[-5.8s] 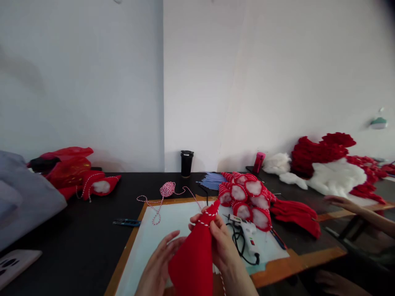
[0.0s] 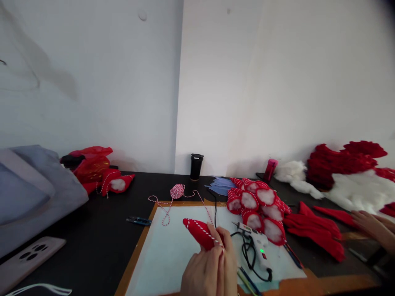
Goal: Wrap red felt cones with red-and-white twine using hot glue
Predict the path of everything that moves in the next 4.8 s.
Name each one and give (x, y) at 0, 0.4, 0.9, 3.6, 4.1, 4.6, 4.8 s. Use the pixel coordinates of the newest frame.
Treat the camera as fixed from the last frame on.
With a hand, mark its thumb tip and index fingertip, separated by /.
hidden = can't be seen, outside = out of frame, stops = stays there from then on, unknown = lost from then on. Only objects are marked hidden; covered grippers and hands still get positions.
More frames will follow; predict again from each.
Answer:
stuffed red felt cone: (204, 235) (203, 236) (208, 247) (218, 267) (204, 255) (204, 258) (195, 253)
red-and-white twine: (210, 237) (209, 234) (214, 244) (207, 249) (224, 222) (213, 222) (201, 217)
left hand: (218, 260)/(222, 251) (219, 252)/(224, 241) (209, 260)/(215, 258) unknown
right hand: (211, 242)/(209, 227) (214, 238)/(209, 232) (210, 253)/(210, 237) (219, 247)/(219, 239) (213, 260)/(212, 228) (215, 254)/(206, 238) (206, 248)/(202, 232)

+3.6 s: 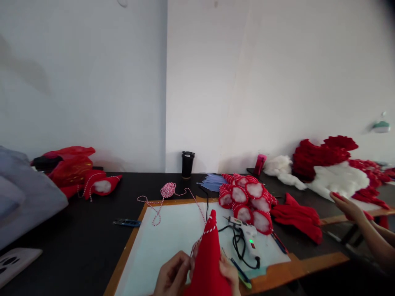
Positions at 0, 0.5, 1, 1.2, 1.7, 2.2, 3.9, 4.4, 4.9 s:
stuffed red felt cone: (208, 261) (194, 251) (193, 254) (185, 250) (184, 240) (188, 236) (196, 260) (185, 236) (193, 234)
red-and-white twine: (197, 245) (214, 218) (202, 218) (191, 214) (204, 228) (179, 242) (195, 231) (195, 237) (194, 244)
right hand: (210, 242)/(210, 234) (203, 255)/(202, 225) (204, 249)/(196, 234) (196, 244)/(192, 229) (209, 224)/(204, 216) (197, 263)/(204, 236) (202, 258)/(203, 223) (208, 221)/(207, 215) (211, 227)/(211, 218)

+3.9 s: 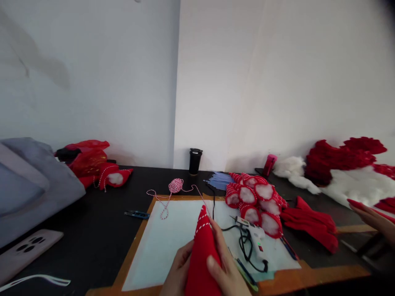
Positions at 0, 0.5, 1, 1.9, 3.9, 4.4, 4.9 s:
stuffed red felt cone: (202, 257) (192, 232) (200, 231) (209, 257) (191, 263) (196, 259) (201, 260)
red-and-white twine: (202, 228) (202, 234) (202, 242) (198, 237) (192, 258) (196, 249) (181, 255)
right hand: (210, 256)/(210, 220) (216, 219)/(214, 214) (218, 226)/(218, 217) (229, 223)/(224, 218) (211, 246)/(194, 225) (192, 263)/(199, 230) (195, 262)/(199, 242)

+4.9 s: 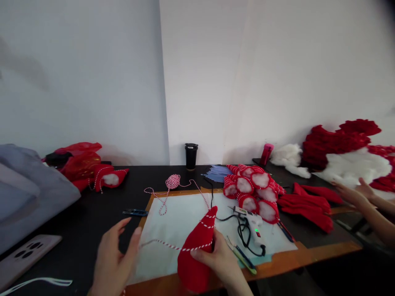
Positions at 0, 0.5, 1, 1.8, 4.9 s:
stuffed red felt cone: (197, 251) (199, 241) (202, 239) (213, 254) (206, 215)
red-and-white twine: (179, 247) (200, 246) (201, 244) (207, 246) (194, 235)
left hand: (140, 230)/(133, 223) (196, 249)/(198, 246) (197, 254)/(198, 265) (198, 248)/(197, 264) (184, 249)/(176, 268)
right hand: (191, 253)/(196, 234) (202, 251)/(199, 229) (198, 243)/(202, 229) (221, 248)/(203, 229) (217, 207)/(223, 198)

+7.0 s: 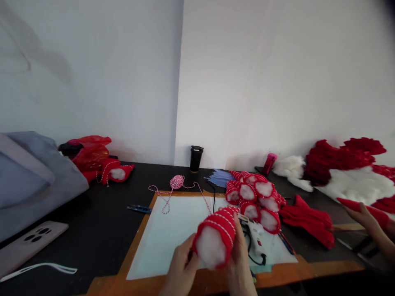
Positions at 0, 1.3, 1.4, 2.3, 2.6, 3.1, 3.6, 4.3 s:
stuffed red felt cone: (217, 234) (187, 236) (184, 235) (182, 244) (184, 243) (187, 240) (188, 242) (188, 247)
red-and-white twine: (217, 226) (185, 234) (182, 234) (183, 263) (184, 260) (187, 250) (188, 258) (190, 260)
left hand: (203, 243)/(203, 256) (173, 253)/(172, 260) (171, 253)/(170, 262) (174, 273)/(180, 268) (171, 269)/(176, 271) (173, 258)/(182, 247) (174, 266)/(185, 259) (179, 271)/(187, 266)
right hand: (235, 213)/(228, 209) (196, 257)/(198, 235) (193, 258)/(192, 241) (199, 266)/(190, 262) (200, 263)/(194, 260) (205, 261)/(197, 248) (204, 267)/(193, 252) (244, 237)/(251, 230)

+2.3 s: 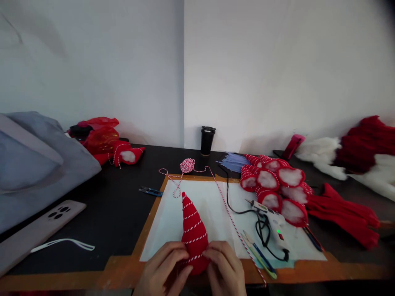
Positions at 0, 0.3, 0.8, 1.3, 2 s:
red-and-white twine: (195, 255) (197, 251) (199, 240) (201, 248) (203, 251)
left hand: (186, 266)/(191, 261) (182, 260)/(188, 263) (185, 248)/(194, 238) (186, 256)/(197, 251) (191, 262)/(200, 258)
right hand: (213, 257)/(203, 255) (214, 254)/(207, 252) (219, 251)/(210, 238) (218, 257)/(206, 242) (264, 231)/(272, 223)

